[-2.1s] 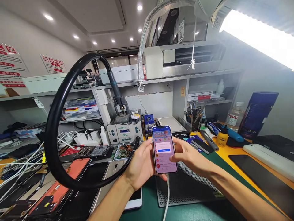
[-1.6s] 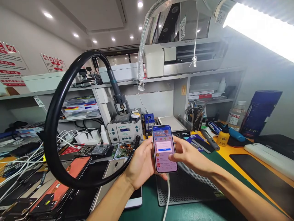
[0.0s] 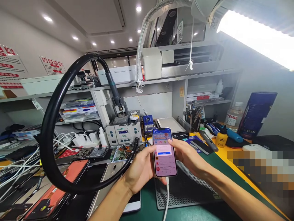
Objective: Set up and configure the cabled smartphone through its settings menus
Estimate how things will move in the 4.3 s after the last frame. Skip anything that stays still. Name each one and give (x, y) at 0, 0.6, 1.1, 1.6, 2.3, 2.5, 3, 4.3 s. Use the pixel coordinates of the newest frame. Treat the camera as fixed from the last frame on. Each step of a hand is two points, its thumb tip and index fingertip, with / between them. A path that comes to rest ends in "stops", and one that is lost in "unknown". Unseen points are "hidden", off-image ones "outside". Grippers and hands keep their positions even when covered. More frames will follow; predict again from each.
smartphone with white charging cable: (164, 152) (163, 151) (159, 149) (159, 148) (161, 150) stops
left hand: (156, 146)/(169, 144) (158, 164)/(167, 147) (153, 161)/(161, 145) (153, 161)/(161, 143) (157, 164)/(165, 147) (157, 163)/(165, 147) (154, 157)/(164, 146) (155, 157)/(164, 146)
right hand: (168, 139)/(161, 146) (171, 161)/(159, 144) (171, 170)/(155, 144) (165, 156)/(157, 142) (166, 155)/(158, 145) (171, 158)/(158, 145) (164, 155)/(158, 146) (164, 153)/(158, 147)

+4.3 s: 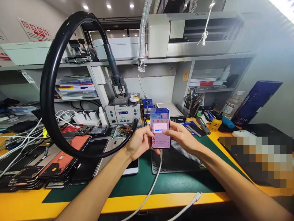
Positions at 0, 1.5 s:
right hand: (162, 132)/(157, 126) (160, 145)/(156, 124)

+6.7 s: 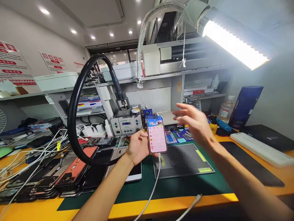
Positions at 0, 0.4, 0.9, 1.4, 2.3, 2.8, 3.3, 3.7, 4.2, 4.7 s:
left hand: (147, 135)/(161, 132) (149, 134)/(160, 130) (145, 131)/(158, 128) (145, 132)/(158, 127) (155, 138)/(165, 135) (153, 137)/(164, 134) (151, 136)/(161, 131) (152, 143)/(158, 129) (154, 144)/(159, 130) (153, 148)/(160, 130)
right hand: (175, 118)/(174, 110) (165, 127)/(158, 128) (164, 150)/(151, 134) (162, 150)/(151, 134) (163, 123)/(158, 130) (166, 120)/(158, 127) (164, 123)/(155, 129) (160, 145)/(152, 129) (160, 143)/(154, 130) (163, 146)/(152, 129)

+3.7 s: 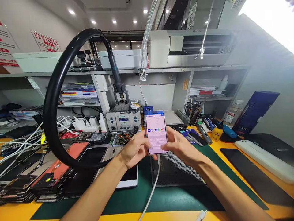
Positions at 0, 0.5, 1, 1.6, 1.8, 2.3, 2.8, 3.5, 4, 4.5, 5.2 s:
left hand: (153, 146)/(160, 129) (155, 147)/(162, 131) (153, 152)/(163, 130) (156, 146)/(163, 131) (156, 145)/(162, 132) (154, 144)/(162, 132) (154, 142)/(161, 131) (158, 142)/(162, 132) (160, 140)/(162, 133) (157, 146)/(161, 133) (154, 146)/(161, 132)
right hand: (163, 149)/(154, 129) (162, 147)/(156, 130) (166, 151)/(154, 129) (161, 141)/(157, 131) (163, 150)/(156, 131) (163, 143)/(156, 130) stops

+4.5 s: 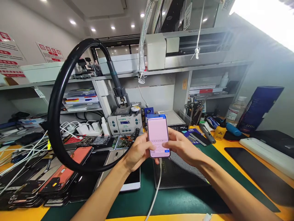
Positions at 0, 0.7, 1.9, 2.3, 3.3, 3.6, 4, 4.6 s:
smartphone with white charging cable: (158, 136) (158, 137) (162, 139) (163, 140) (159, 136) stops
left hand: (158, 148)/(162, 135) (154, 148)/(161, 134) (157, 151)/(163, 140) (159, 153)/(164, 142) (154, 147)/(162, 134) stops
right hand: (164, 146)/(156, 133) (164, 145)/(156, 133) (167, 124)/(155, 133) (168, 123)/(156, 133) (170, 152)/(156, 134) (170, 152)/(156, 134) (164, 148)/(156, 133) (166, 148)/(155, 132)

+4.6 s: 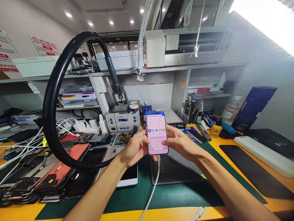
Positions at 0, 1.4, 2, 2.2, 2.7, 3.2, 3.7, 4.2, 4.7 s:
left hand: (153, 142)/(160, 132) (156, 145)/(160, 133) (155, 145)/(161, 133) (155, 146)/(160, 133) (155, 147)/(161, 134) (156, 148)/(161, 134) (158, 147)/(160, 134) (158, 150)/(162, 134) (154, 145)/(161, 133)

